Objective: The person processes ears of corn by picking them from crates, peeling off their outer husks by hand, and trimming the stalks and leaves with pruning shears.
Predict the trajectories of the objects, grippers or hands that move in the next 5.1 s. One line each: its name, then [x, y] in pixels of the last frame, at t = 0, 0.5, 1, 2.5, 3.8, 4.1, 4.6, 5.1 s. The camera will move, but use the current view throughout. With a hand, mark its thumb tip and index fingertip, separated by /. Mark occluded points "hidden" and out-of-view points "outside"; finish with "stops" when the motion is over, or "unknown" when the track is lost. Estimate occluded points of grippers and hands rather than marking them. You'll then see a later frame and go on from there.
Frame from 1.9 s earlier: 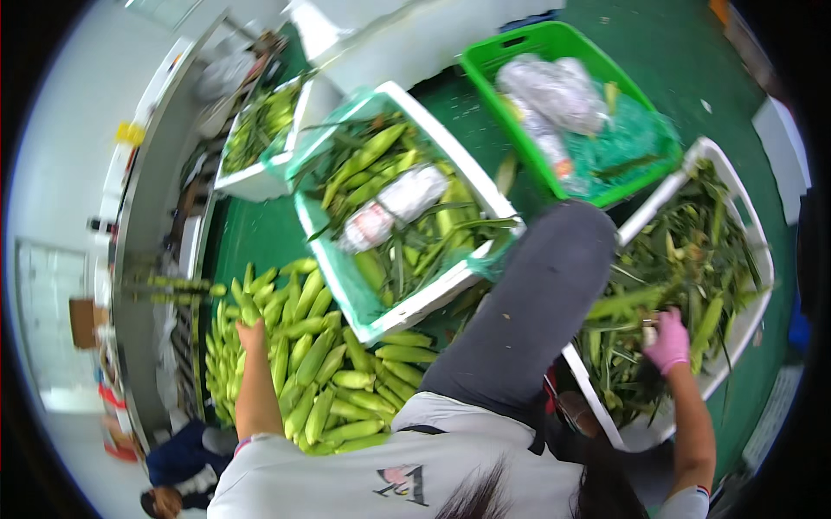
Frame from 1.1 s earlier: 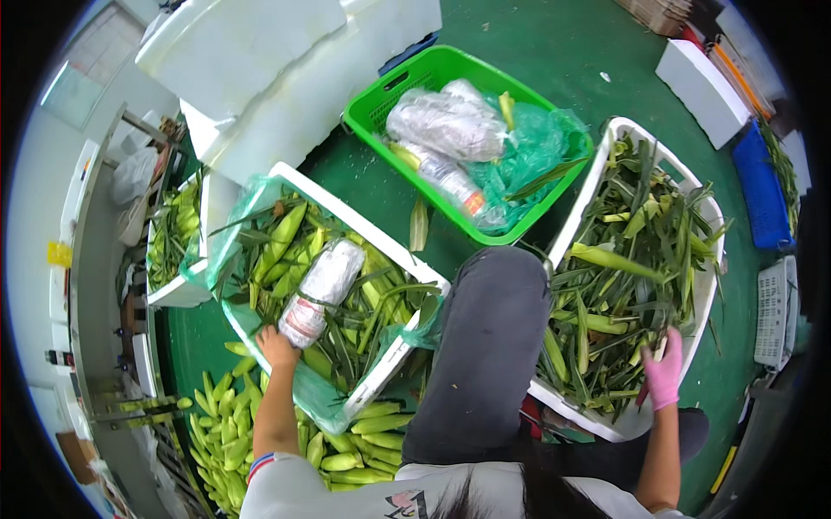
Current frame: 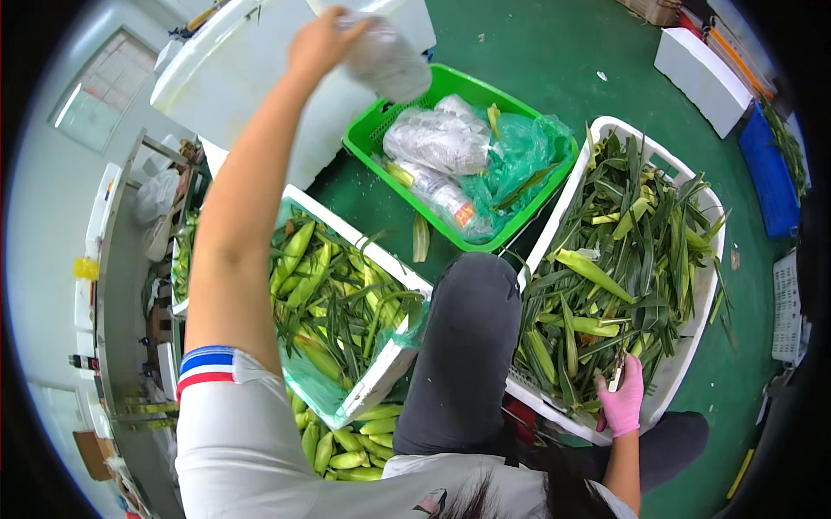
pruning shears: [617, 374] [534, 209] hidden [642, 335] [631, 351] [623, 350] [611, 361] [643, 365]
plastic-wrapped ice bottle: [383, 57] [450, 99] stops
ear of corn: hidden hidden [321, 269] [578, 327] [623, 287] [599, 290] [587, 270] [593, 262]
left hand: [369, 25]/[343, 17] [310, 314]/[312, 311] [312, 297]/[303, 282] [579, 357]/[577, 296] [651, 303]/[632, 269] [616, 278]/[608, 270] [584, 245]/[593, 248] [588, 236]/[598, 245]
right hand: [602, 382]/[625, 355] [545, 218]/[533, 196] [676, 239]/[678, 201] [622, 353]/[619, 352] [617, 368]/[606, 349] [606, 365]/[628, 338] [588, 391]/[597, 366] [622, 399]/[613, 388]

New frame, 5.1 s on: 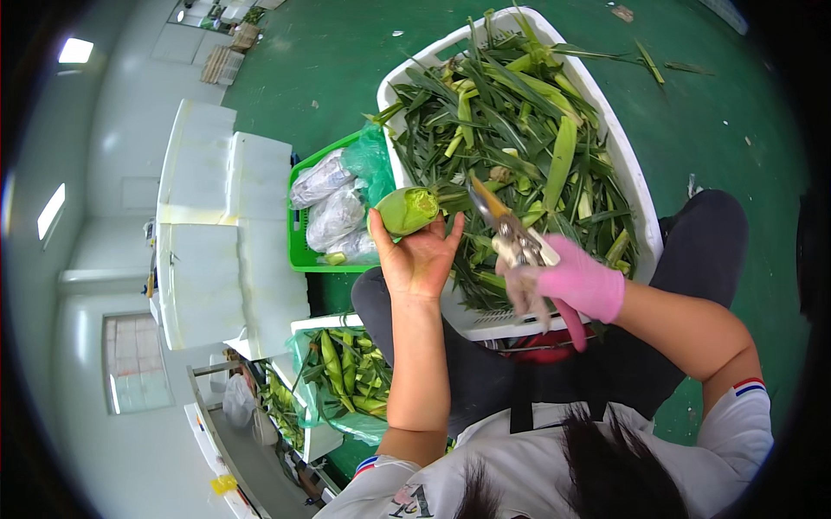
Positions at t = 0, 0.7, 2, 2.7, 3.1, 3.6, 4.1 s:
pruning shears: [512, 234] [536, 222] hidden [475, 210] [512, 206] [519, 186] [535, 219]
ear of corn: [405, 211] [335, 376] hidden hidden hidden hidden hidden
ear of corn: hidden hidden [405, 410] [411, 216] [453, 211] [460, 219] [420, 220]
left hand: [367, 212]/[404, 195] [320, 377]/[336, 360] [422, 376]/[430, 376] [411, 281]/[369, 256] [446, 278]/[418, 241] [431, 242]/[465, 232] [401, 239]/[360, 222]
right hand: [511, 283]/[506, 278] [536, 229]/[532, 237] [522, 204]/[516, 205] [475, 261]/[469, 193] [516, 236]/[514, 208] [502, 206]/[498, 214] [528, 239]/[527, 238]

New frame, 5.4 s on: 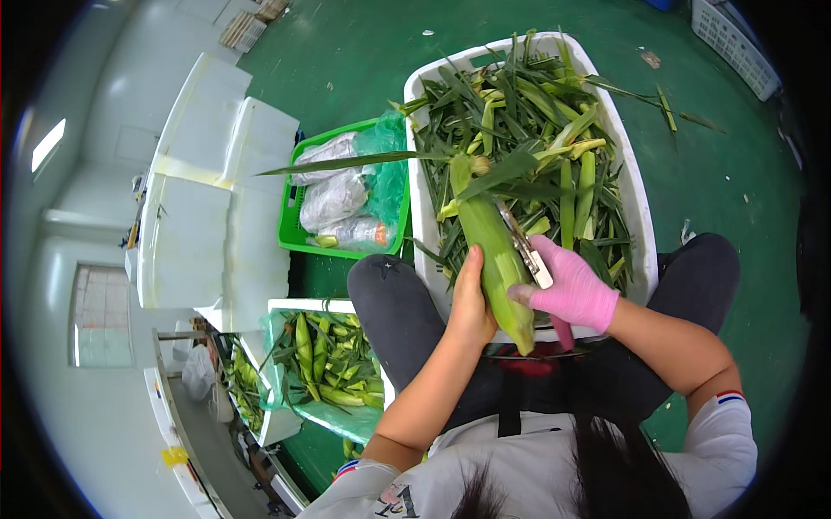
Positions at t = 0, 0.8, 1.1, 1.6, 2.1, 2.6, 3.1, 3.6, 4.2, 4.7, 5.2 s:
pruning shears: [523, 247] [527, 245] [534, 232] [527, 251] [528, 262] [555, 235] [548, 240] [573, 267] [545, 253] [570, 190] [563, 202]
ear of corn: [495, 259] [461, 245] [443, 237] [452, 275] [440, 264] [340, 342] hidden hidden hidden hidden hidden
ear of corn: hidden hidden hidden hidden hidden hidden hidden [403, 331] [343, 366] [395, 189] [485, 227]
left hand: [474, 246]/[496, 237] [469, 281]/[440, 240] [454, 279]/[431, 230] [453, 288]/[461, 269] [429, 283]/[456, 252] [321, 357]/[352, 323] [355, 491]/[364, 484] [390, 316]/[367, 320] [361, 368]/[357, 360] [353, 222]/[400, 197] [470, 231]/[482, 240]
right hand: [518, 292]/[519, 247] [524, 288]/[522, 257] [535, 284]/[528, 250] [531, 301]/[522, 259] [537, 314]/[514, 291] [561, 213]/[549, 227] [554, 218]/[543, 232] [581, 247]/[569, 258] [555, 242]/[541, 248] [552, 241]/[550, 178] [558, 238]/[564, 182]

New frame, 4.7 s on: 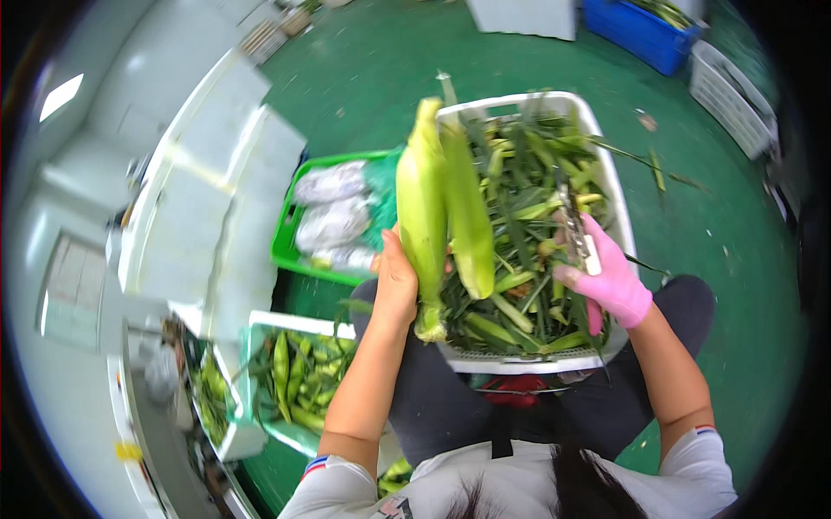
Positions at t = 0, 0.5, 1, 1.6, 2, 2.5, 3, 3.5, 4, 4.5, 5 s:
pruning shears: [578, 234] [567, 245] [586, 224] [532, 298] [532, 294] [533, 317] [556, 274] [562, 287] [566, 318] [541, 316] [534, 294]
ear of corn: [422, 214] [497, 261] [516, 283] [484, 288] [459, 313] [463, 308] [319, 434] hidden hidden hidden hidden
ear of corn: hidden hidden hidden hidden hidden hidden hidden hidden [406, 347] [399, 352] [347, 377]
left hand: [382, 238]/[420, 223] [488, 261]/[490, 273] [481, 300]/[504, 254] [478, 262]/[490, 265] [484, 314]/[469, 288] [460, 338]/[468, 294] [300, 435]/[322, 421] [325, 444]/[332, 439] [384, 333]/[387, 350] [376, 335]/[389, 349] [321, 346]/[329, 334]
right hand: [559, 276]/[560, 222] [561, 276]/[570, 227] [575, 264]/[565, 246] [521, 329]/[535, 277] [525, 325]/[535, 278] [533, 362]/[516, 325] [564, 265]/[547, 273] [568, 272]/[558, 275] [571, 309]/[566, 307] [543, 314]/[538, 312] [537, 302]/[529, 295]

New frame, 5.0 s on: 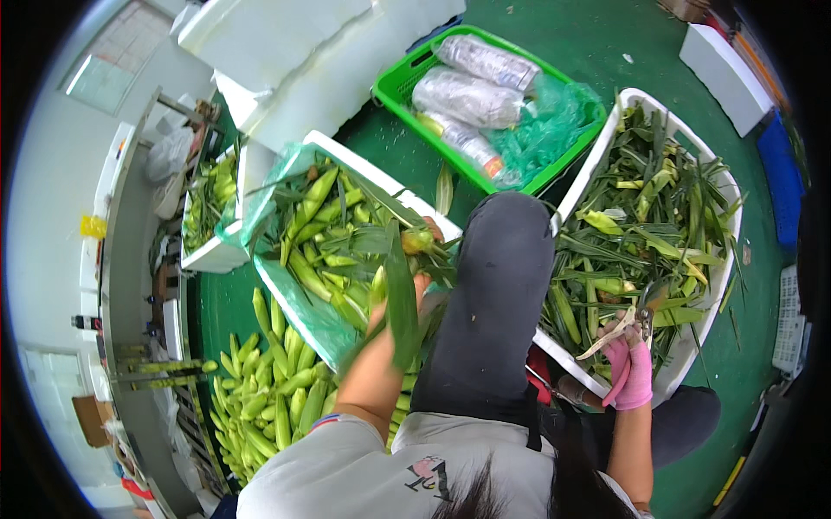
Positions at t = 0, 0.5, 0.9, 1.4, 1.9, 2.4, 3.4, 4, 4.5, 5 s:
pruning shears: [634, 319] [737, 309] [783, 317] [737, 302] [675, 284] [694, 282] [658, 316] [665, 296] [665, 313] [677, 332]
ear of corn: [405, 270] [738, 282] [783, 290] [707, 246] [635, 257] [646, 281] [641, 285] [618, 294] [619, 285] [621, 287]
left hand: [397, 219]/[416, 211] [705, 311]/[710, 320] [647, 235]/[659, 209] [689, 289]/[692, 243] [635, 275]/[625, 243] [613, 311]/[629, 265] [645, 264]/[639, 256] [638, 273]/[625, 288] [611, 314]/[620, 260] [625, 304]/[614, 283]
right hand: [636, 330]/[625, 315] [754, 301]/[726, 256] [766, 314]/[778, 295] [720, 319]/[732, 288] [665, 311]/[671, 292] [676, 293]/[673, 282] [644, 337]/[656, 304] [655, 311]/[658, 302] [648, 340]/[662, 301] [666, 367]/[655, 336]

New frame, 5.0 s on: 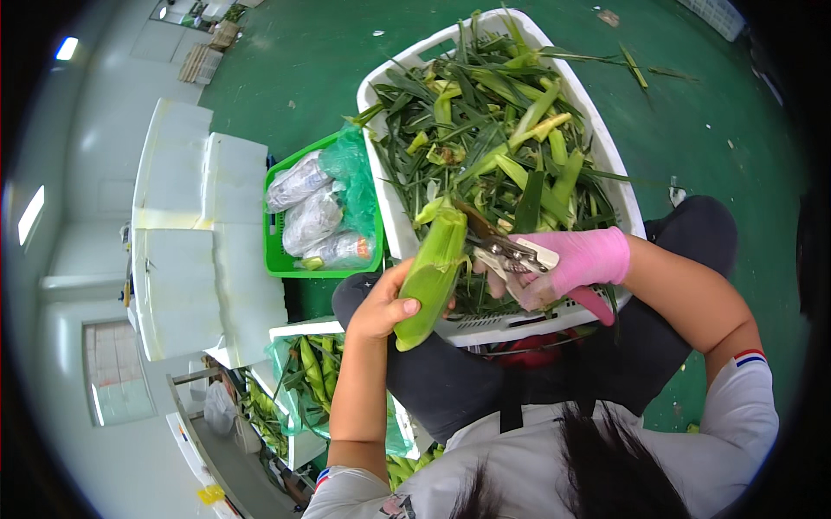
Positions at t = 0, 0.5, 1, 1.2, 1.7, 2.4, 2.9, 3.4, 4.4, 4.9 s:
pruning shears: [509, 250] [524, 177] [516, 186] [511, 177] [534, 174] [543, 200] [555, 225] [505, 218] [502, 201] [528, 178]
ear of corn: [430, 278] [453, 251] [462, 245] [465, 248] [498, 236] hidden hidden hidden hidden hidden
ear of corn: hidden hidden hidden hidden hidden [404, 375] [416, 372] [301, 332] [447, 245] [452, 155]
left hand: [417, 305]/[444, 264] [473, 278]/[449, 227] [451, 266]/[442, 222] [499, 275]/[470, 228] [515, 297]/[491, 252] [408, 511]/outside [421, 352]/[423, 364] [340, 344]/[334, 343] [398, 273]/[418, 205] [474, 208]/[445, 183]
right hand: [522, 296]/[493, 278] [518, 223]/[507, 221] [515, 241]/[498, 227] [506, 239]/[485, 223] [548, 200]/[521, 195] [543, 189]/[535, 190] [552, 213]/[545, 213] [502, 251]/[494, 221] [511, 238]/[496, 191] [502, 229]/[503, 182]

